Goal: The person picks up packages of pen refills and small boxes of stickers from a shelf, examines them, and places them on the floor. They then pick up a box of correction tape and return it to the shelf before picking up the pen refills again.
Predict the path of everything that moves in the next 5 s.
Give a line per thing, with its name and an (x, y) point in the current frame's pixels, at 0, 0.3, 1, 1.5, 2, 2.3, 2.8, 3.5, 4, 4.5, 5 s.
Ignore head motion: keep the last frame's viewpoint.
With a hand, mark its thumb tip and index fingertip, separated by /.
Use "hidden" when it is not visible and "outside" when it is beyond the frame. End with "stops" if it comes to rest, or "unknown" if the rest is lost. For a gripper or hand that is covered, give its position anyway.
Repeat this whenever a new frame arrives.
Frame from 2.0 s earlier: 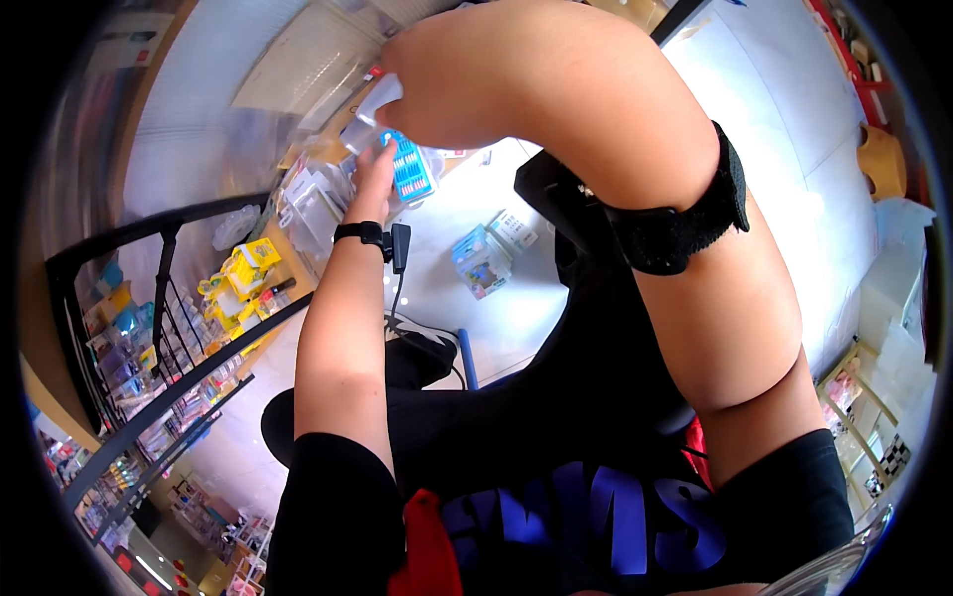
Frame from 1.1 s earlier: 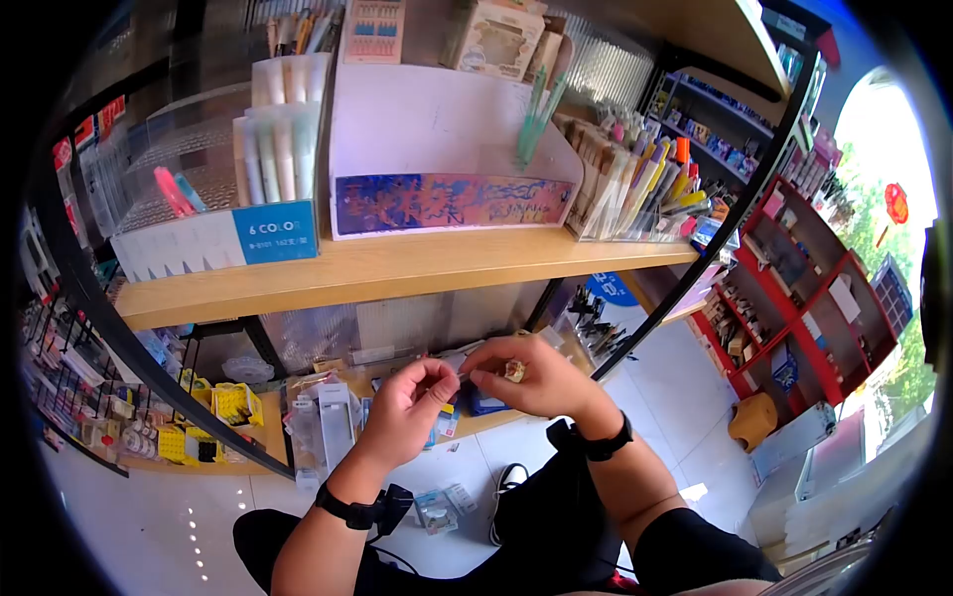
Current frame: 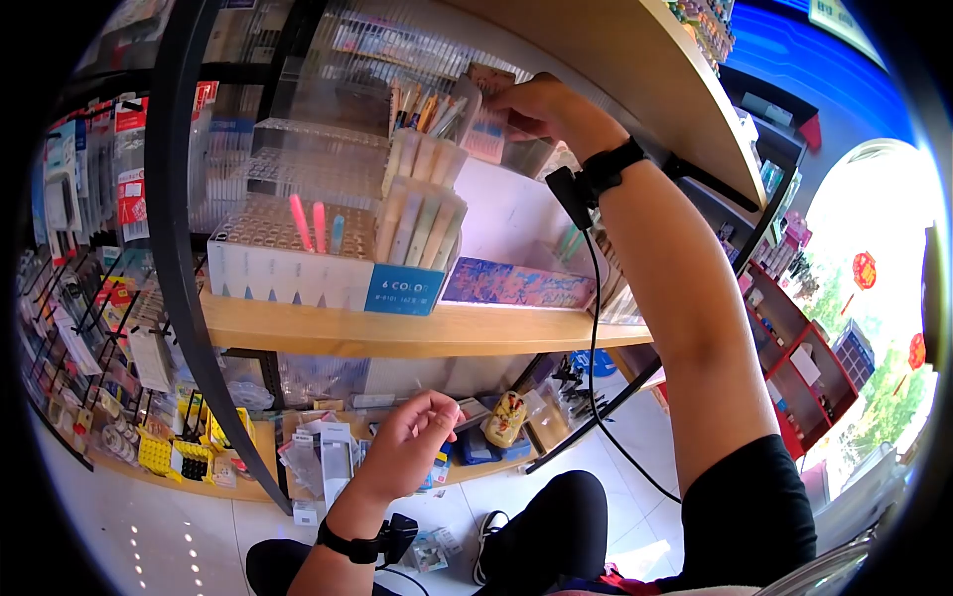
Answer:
pink pen refill packs: (485, 119) (488, 117) (546, 70) (506, 414) (430, 426) (388, 453) (376, 466) (390, 462) stops
left hand: (453, 406)/(461, 416) (449, 405)/(459, 416) (458, 417)/(464, 400) (474, 431)/(482, 390) (428, 430)/(424, 416) (391, 451)/(383, 445) (379, 468)/(368, 462) (388, 461)/(373, 452) (462, 420)/(456, 421) (440, 401)/(438, 406) (401, 386)/(401, 394)
right hand: (483, 95)/(499, 99) (485, 95)/(493, 94) (538, 82)/(549, 54) (498, 409)/(482, 381) (487, 405)/(473, 418) (477, 434)/(476, 433) (484, 437)/(482, 430) (479, 439)/(479, 436) (500, 432)/(490, 430) (527, 87)/(525, 72) (474, 98)/(479, 104)

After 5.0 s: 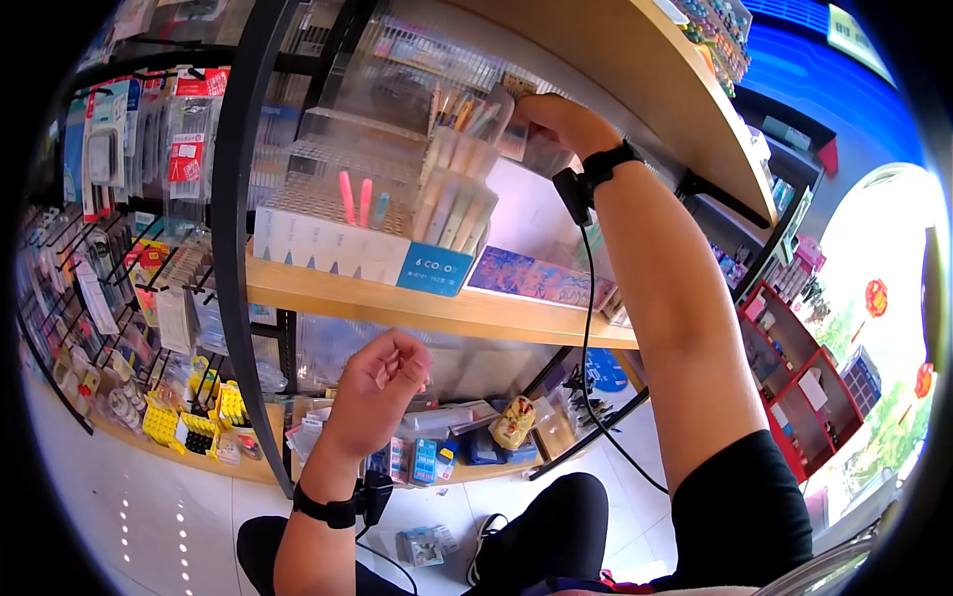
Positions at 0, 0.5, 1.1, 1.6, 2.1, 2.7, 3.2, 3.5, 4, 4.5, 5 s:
stack of white pen refill packs: (514, 127) (531, 96) (654, 251) (482, 430) (483, 421) (475, 423) (470, 417) (479, 418) (469, 419) stops
left hand: (426, 352)/(425, 362) (436, 358)/(434, 367) outside/(493, 595) (634, 502)/(618, 499) (509, 456)/(481, 460) (473, 435)/(468, 421) (458, 418)/(450, 408) (452, 413)/(452, 405) (472, 428)/(459, 407) stops
right hand: (506, 105)/(510, 112) (519, 93)/(518, 85) (643, 266)/(650, 222) (487, 434)/(473, 415) (490, 421)/(475, 412) (486, 425)/(473, 419) (494, 413)/(477, 408) (501, 410)/(480, 407) (487, 416)/(478, 404) (486, 414)/(479, 403) (486, 419)/(489, 399)

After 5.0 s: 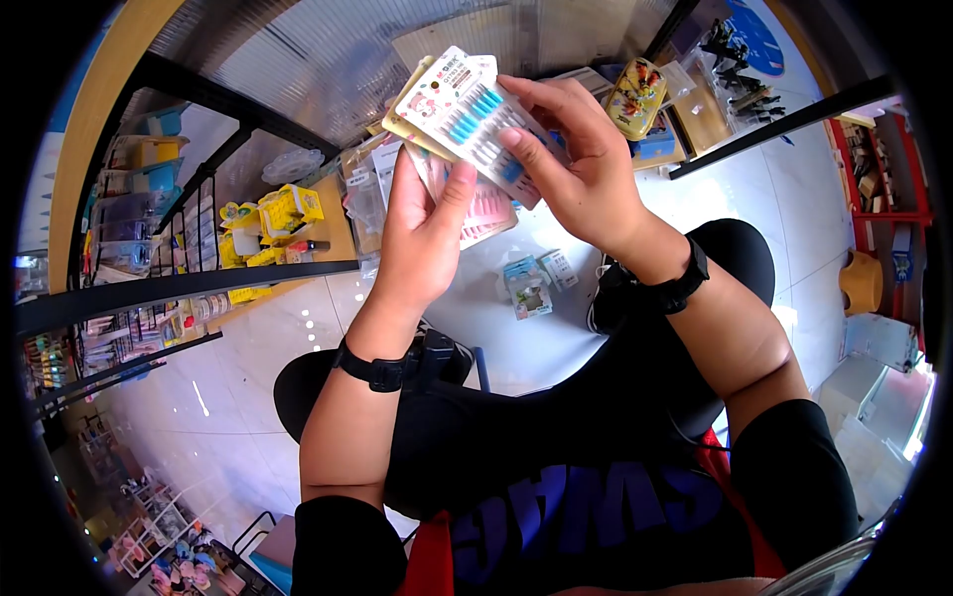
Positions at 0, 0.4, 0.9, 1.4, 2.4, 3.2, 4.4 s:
stack of white pen refill packs: (468, 139) (473, 140) (466, 144) (471, 134) (454, 162) (462, 200) (498, 222)
left hand: (465, 157)/(449, 115) (438, 152)/(438, 114) (455, 166)/(431, 109) (448, 168)/(465, 123) (427, 141)/(472, 120) (469, 177)/(509, 171) (516, 213)/(539, 186)
right hand: (506, 135)/(503, 86) (516, 130)/(516, 105) (515, 120)/(493, 113) (540, 101)/(503, 105) (489, 160)/(488, 126) (494, 273)/(453, 131) (519, 276)/(453, 154)

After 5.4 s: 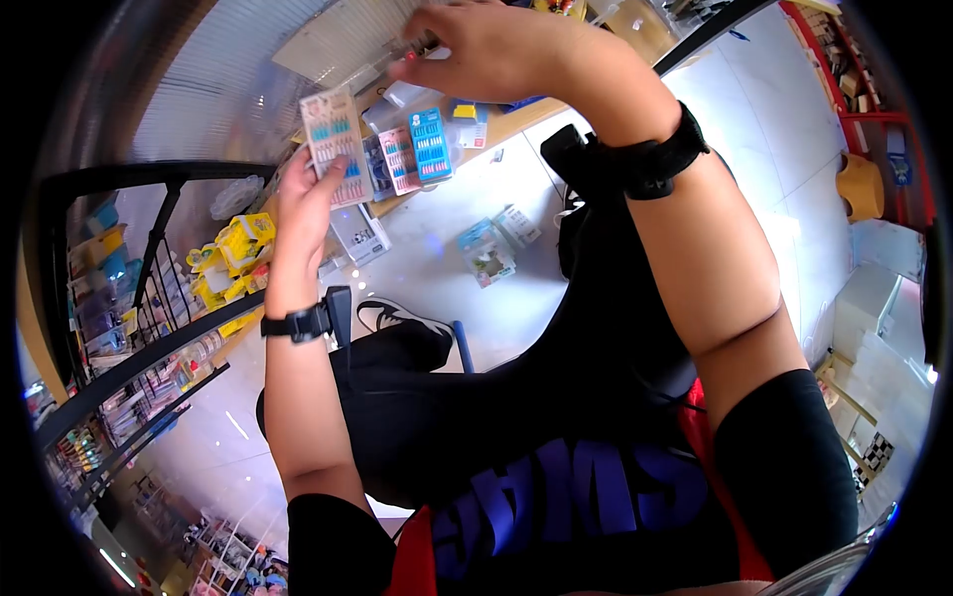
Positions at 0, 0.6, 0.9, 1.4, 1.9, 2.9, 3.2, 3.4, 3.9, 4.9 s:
stack of white pen refill packs: (337, 146) (389, 156) (393, 150) (395, 154) (400, 156) hidden hidden hidden hidden hidden
left hand: (346, 154)/(341, 140) (398, 157)/(393, 155) (403, 156)/(394, 154) (405, 158)/(381, 155) (378, 125)/(389, 132) (186, 333)/(176, 274) unknown
right hand: (392, 69)/(409, 28) (444, 92)/(456, 66) (451, 94)/(462, 65) (447, 94)/(455, 66) (447, 105)/(460, 85) (227, 267)/(225, 245) unknown

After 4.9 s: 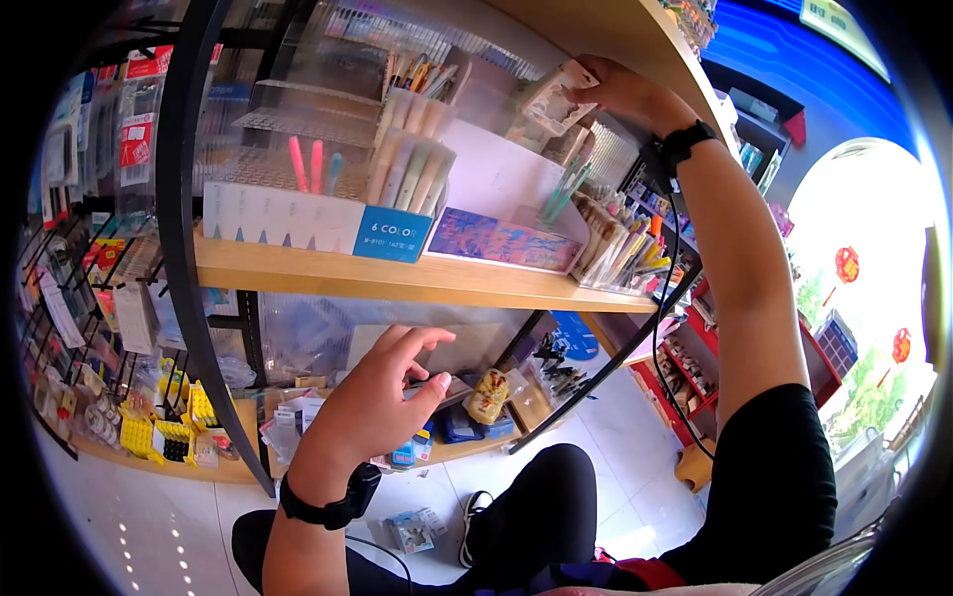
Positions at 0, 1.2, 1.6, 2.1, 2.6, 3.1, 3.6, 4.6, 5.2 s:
peach window boxes: (557, 101) (479, 363) (462, 364) (455, 360) (446, 361) (459, 384) (433, 462) hidden hidden
mint green window boxes: hidden (533, 118) (533, 118) (528, 115) (562, 83) (641, 231) (475, 417) (432, 419) (432, 420)
left hand: (444, 380)/(449, 339) (497, 394)/(477, 334) (475, 382)/(463, 331) (459, 380)/(452, 327) (445, 372)/(439, 330) (462, 392)/(454, 364) (435, 392)/(441, 401) (408, 397)/(422, 403) (404, 393)/(412, 403)
right hand: (572, 92)/(572, 64) (501, 339)/(477, 297) (558, 108)/(545, 71) (547, 117)/(548, 92) (571, 95)/(576, 61) (656, 253)/(662, 212) (498, 409)/(479, 385) (449, 395)/(439, 388) (442, 397)/(422, 401)

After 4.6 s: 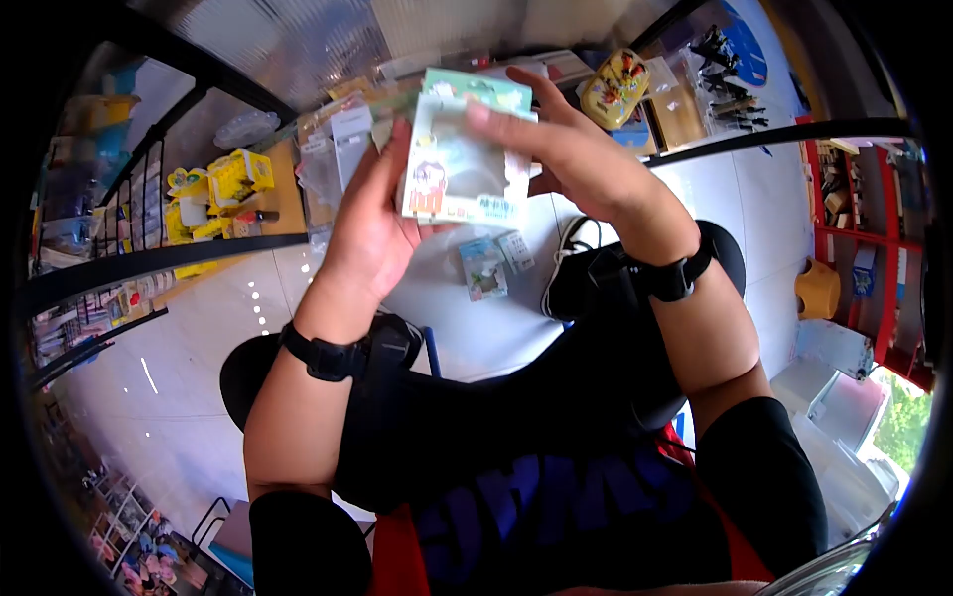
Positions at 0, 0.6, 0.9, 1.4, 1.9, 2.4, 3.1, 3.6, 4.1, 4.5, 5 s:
mint green window boxes: (468, 150) (464, 156) (462, 159) (453, 167) (432, 263) (423, 267) (421, 243) (425, 256) (419, 262) stops
left hand: (389, 122)/(443, 119) (381, 116)/(431, 118) (415, 125)/(442, 120) (432, 160)/(437, 141) (439, 255)/(426, 257) (431, 263)/(417, 259) (422, 240)/(406, 229) (426, 255)/(417, 245) (405, 272)/(393, 277) (470, 235)/(461, 232) (480, 143)/(476, 147)
right hand: (470, 117)/(484, 85) (463, 118)/(427, 123) (450, 130)/(424, 131) (457, 143)/(452, 138) (542, 161)/(537, 122) (564, 159)/(566, 143) (565, 156)/(566, 140) (577, 154)/(576, 159) (545, 147)/(548, 139) (538, 178)/(530, 163) unknown

